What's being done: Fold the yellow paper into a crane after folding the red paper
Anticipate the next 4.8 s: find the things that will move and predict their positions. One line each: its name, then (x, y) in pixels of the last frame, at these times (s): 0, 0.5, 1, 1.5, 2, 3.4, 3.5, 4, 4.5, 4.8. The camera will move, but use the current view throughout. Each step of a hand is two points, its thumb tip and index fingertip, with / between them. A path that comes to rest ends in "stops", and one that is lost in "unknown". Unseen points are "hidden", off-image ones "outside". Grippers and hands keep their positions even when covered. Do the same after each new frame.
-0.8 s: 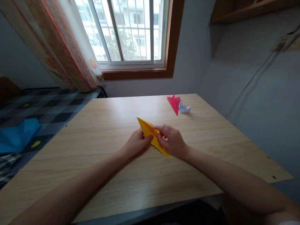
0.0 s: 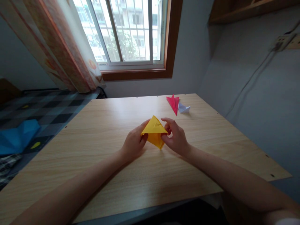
yellow folded paper: (155, 130) (157, 131) (157, 130) (156, 132) (152, 143) (150, 141) (151, 139) (154, 132) (157, 128) (157, 129)
left hand: (147, 133)/(151, 119) (145, 135)/(152, 121) (146, 131)/(151, 122) (143, 125)/(147, 122) (152, 130)/(153, 133) (148, 126)/(145, 134) (147, 126)/(145, 133) (146, 126)/(146, 132) (148, 127)/(147, 132) (145, 125)/(140, 136)
right hand: (164, 133)/(161, 121) (166, 130)/(162, 122) (165, 129)/(162, 124) (167, 131)/(160, 127) (164, 138)/(154, 135) (164, 127)/(157, 137) (165, 126)/(158, 135) (170, 120)/(163, 130) (172, 118)/(165, 127) (172, 117)/(165, 127)

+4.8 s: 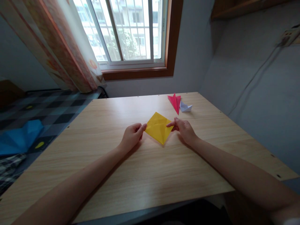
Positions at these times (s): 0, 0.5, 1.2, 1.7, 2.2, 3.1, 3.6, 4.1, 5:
yellow folded paper: (159, 128) (160, 135) (161, 136) (161, 136) (161, 136) (162, 139) stops
left hand: (147, 125)/(141, 136) (154, 136)/(158, 133) (158, 144)/(161, 137) (157, 144)/(161, 137) (158, 144)/(161, 137) (158, 148)/(164, 144) (158, 147)/(161, 147) (159, 147)/(162, 147) (159, 147)/(166, 145)
right hand: (174, 117)/(167, 126) (170, 121)/(165, 132) (168, 125)/(164, 126) (171, 130)/(167, 127) (171, 130)/(167, 128) (169, 133)/(165, 132) stops

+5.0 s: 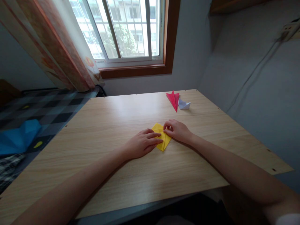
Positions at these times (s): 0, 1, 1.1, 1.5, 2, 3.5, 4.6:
left hand: (157, 145)/(164, 142) (152, 154)/(165, 153) (153, 154)/(165, 153) (154, 155)/(165, 153) (155, 155)/(165, 152) (151, 144)/(153, 141) (151, 138)/(154, 131)
right hand: (166, 130)/(165, 130) (165, 131)/(165, 131) (163, 133)/(165, 131) (164, 132)/(167, 129) (168, 127)/(167, 128) (162, 135)/(160, 135) (161, 140)/(160, 138)

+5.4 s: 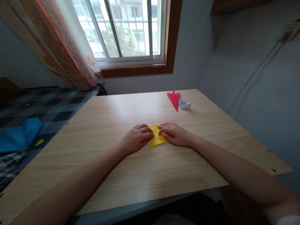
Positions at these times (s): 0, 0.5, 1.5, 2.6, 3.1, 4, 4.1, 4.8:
left hand: (152, 138)/(155, 138) (151, 137)/(154, 137) (148, 139)/(156, 140) (149, 139)/(156, 138) (151, 140)/(155, 137) (152, 141)/(157, 138) (152, 141)/(157, 138) (156, 147)/(161, 139)
right hand: (164, 135)/(159, 137) (163, 136)/(159, 137) (171, 136)/(164, 141) (172, 134)/(167, 139) (172, 134)/(164, 139) (171, 135)/(164, 140) (171, 135)/(164, 140) (168, 134)/(163, 137)

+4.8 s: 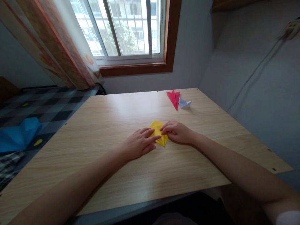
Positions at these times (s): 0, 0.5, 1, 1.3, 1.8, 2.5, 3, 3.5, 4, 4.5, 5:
yellow folded paper: (159, 133) (161, 134) (162, 136) (163, 137) (163, 137) (163, 138) (163, 139) (164, 141) stops
left hand: (156, 146)/(161, 138) (157, 151)/(162, 144) (158, 151)/(163, 146) (158, 150)/(163, 143) (158, 150)/(160, 145) (158, 150)/(163, 142) (158, 150)/(164, 142) (158, 150)/(164, 143) (158, 151)/(164, 144) (157, 150)/(164, 143) (158, 150)/(163, 139)
right hand: (167, 133)/(163, 137) (165, 131)/(159, 125) (165, 130)/(161, 125) (165, 131)/(160, 125) (165, 131)/(162, 125) (167, 130)/(161, 128) (167, 130)/(163, 130) (168, 130)/(163, 132) stops

